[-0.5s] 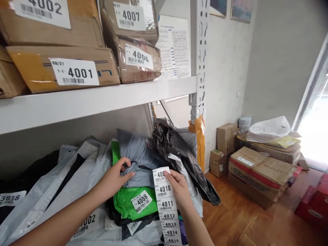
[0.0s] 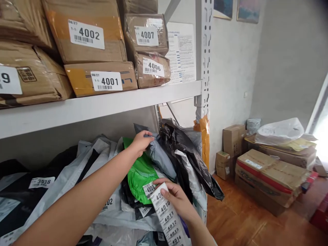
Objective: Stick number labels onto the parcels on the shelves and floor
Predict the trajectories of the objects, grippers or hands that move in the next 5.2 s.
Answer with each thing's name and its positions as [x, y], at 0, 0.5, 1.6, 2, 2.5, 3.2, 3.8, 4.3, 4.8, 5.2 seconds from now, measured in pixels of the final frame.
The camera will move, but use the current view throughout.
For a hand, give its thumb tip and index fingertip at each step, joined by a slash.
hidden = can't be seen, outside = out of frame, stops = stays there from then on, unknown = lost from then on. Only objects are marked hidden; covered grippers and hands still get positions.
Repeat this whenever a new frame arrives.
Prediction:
strip of white number labels: [169, 219] [173, 218] [183, 182] [176, 212] [165, 226] [171, 213] [181, 205] [182, 193] [185, 192] [186, 195]
blue-grey mailer bag: [158, 154] [151, 156] [154, 156] [166, 149] [166, 149] [170, 149] [166, 150] [157, 152] [152, 141] [154, 141]
left hand: [155, 139]/[152, 136] [141, 164]/[145, 161] [135, 175]/[137, 173] [164, 136]/[166, 133] [169, 133]/[171, 131] [170, 130]/[171, 127] [160, 141]/[162, 135] [168, 147]/[158, 146] [159, 157]/[155, 161] [157, 158]/[150, 164]
right hand: [161, 190]/[157, 194] [174, 192]/[168, 194] [183, 164]/[178, 164] [176, 205]/[173, 210] [165, 218]/[163, 220] [171, 205]/[171, 211] [180, 189]/[176, 192] [181, 168]/[177, 172] [181, 171]/[179, 176] [177, 172]/[178, 178]

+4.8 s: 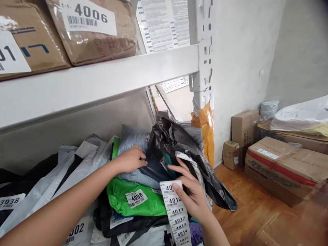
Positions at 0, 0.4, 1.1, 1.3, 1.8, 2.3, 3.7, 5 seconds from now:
strip of white number labels: [177, 215] [179, 216] [179, 217] [180, 220] [178, 233] outside outside [182, 217]
blue-grey mailer bag: [134, 145] [134, 146] [136, 146] [134, 146] [125, 161] [125, 161] [125, 161] [144, 145]
bright green mailer bag: [134, 195] [134, 195] [134, 195] [134, 195] [134, 195] [136, 202] [124, 187] [137, 183]
dark navy mailer bag: [155, 166] [154, 164] [154, 165] [154, 167] [148, 174] [148, 174] [148, 174] hidden
left hand: [147, 162]/[143, 167] [144, 165]/[136, 172] [144, 165]/[136, 172] [145, 165]/[138, 170] [122, 185]/[122, 166] [116, 209]/[122, 196] [128, 214]/[135, 201] [121, 222]/[141, 200]
right hand: [173, 183]/[171, 190] [169, 183]/[171, 190] [169, 183]/[170, 190] [171, 182]/[171, 191] [170, 180]/[169, 190] [167, 224]/[168, 228] [147, 206]/[141, 202] [166, 176]/[154, 161]

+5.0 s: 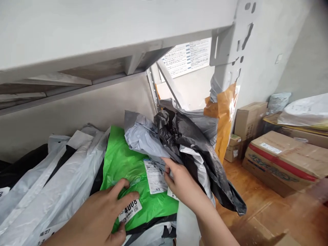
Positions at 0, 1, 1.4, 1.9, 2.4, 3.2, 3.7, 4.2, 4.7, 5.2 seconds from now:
strip of white number labels: [187, 222] outside [188, 243] hidden hidden outside outside outside outside outside
blue-grey mailer bag: [143, 138] [136, 144] [138, 149] [137, 152] [136, 154] [116, 163] stops
bright green mailer bag: [134, 181] [129, 185] [136, 202] [136, 202] [136, 202] [136, 202] [136, 202] [144, 188] [143, 166] [147, 173]
dark navy mailer bag: hidden hidden [168, 159] [172, 155] [171, 153] [165, 161] [161, 166] stops
teal-blue mailer bag (4007): outside outside outside outside outside outside outside outside [114, 220] [133, 202]
left hand: [116, 225]/[139, 198] [123, 226]/[138, 203] [119, 161]/[123, 165] unknown
right hand: [168, 173]/[155, 156] [153, 170]/[149, 157] [163, 164]/[157, 153] [173, 159]/[171, 146] [173, 159]/[170, 147] [160, 168]/[159, 155] [154, 211]/[151, 203] [164, 236]/outside [138, 228]/[146, 185] [129, 243]/[138, 220]

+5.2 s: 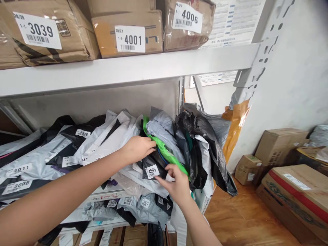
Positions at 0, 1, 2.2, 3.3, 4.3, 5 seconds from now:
strip of white number labels: [178, 219] [178, 206] [172, 183] [176, 186] [171, 188] [171, 182]
bright green mailer bag: [165, 152] [164, 145] stops
teal-blue mailer bag (4007): [163, 156] [172, 138] stops
black mailer bag (4006): [156, 159] [156, 142] [156, 142] [156, 142] [156, 142] [147, 153]
dark grey mailer bag (4005): [155, 169] [163, 148] [177, 140] [174, 141] [162, 162] [159, 169]
left hand: [154, 149]/[151, 149] [141, 148]/[138, 148] [143, 146]/[146, 141] [138, 152]/[143, 150] [165, 150]/[164, 146] [148, 157]/[155, 164]
right hand: [156, 176]/[162, 168] [170, 158]/[167, 160] [170, 148]/[166, 148] [171, 147]/[167, 150] [163, 170]/[164, 157] [164, 162]/[165, 165]

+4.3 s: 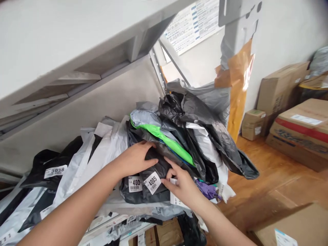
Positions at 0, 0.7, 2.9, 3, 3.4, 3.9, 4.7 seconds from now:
strip of white number labels: [179, 201] [177, 195] [201, 189] [201, 195] [193, 216] [197, 220] [199, 175]
bright green mailer bag: [165, 140] [165, 140] [165, 140] [165, 140] [165, 140] [165, 140] [164, 127]
teal-blue mailer bag (4007): [162, 135] [162, 135] [162, 135] [162, 135] [162, 135] [152, 155] [160, 135]
black mailer bag (4006): [156, 145] [148, 155] [141, 161] [139, 168] [132, 166] [146, 191] hidden
dark grey mailer bag (4005): [158, 174] [157, 182] hidden [165, 204] [165, 204] [165, 204] hidden
left hand: [156, 158]/[156, 150] [140, 173]/[152, 176] unknown
right hand: [163, 180]/[160, 162] [162, 170]/[164, 173] [174, 172]/[171, 173] [175, 176]/[172, 166] [166, 169]/[161, 170] [166, 165]/[162, 158] [174, 149]/[166, 141]

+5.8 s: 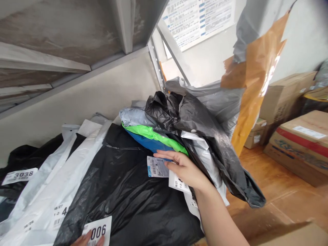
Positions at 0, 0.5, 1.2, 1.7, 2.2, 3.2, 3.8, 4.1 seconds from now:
strip of white number labels: [189, 197] [186, 199] [186, 226] [183, 205] [178, 198] [183, 198] [185, 185] [184, 188]
bright green mailer bag: [155, 137] [156, 136] [148, 148] [153, 143] [149, 141] [153, 138] [161, 131] [156, 132]
teal-blue mailer bag (4007): [150, 143] [148, 146] [140, 159] [142, 165] [136, 188] [148, 171] [153, 168] [153, 168]
right hand: [163, 164]/[155, 155] [159, 165]/[154, 156] [156, 184]/[151, 181] [156, 184]/[169, 147] [162, 168]/[158, 153] [158, 164]/[154, 160] [168, 147]/[165, 142] [167, 148]/[162, 143]

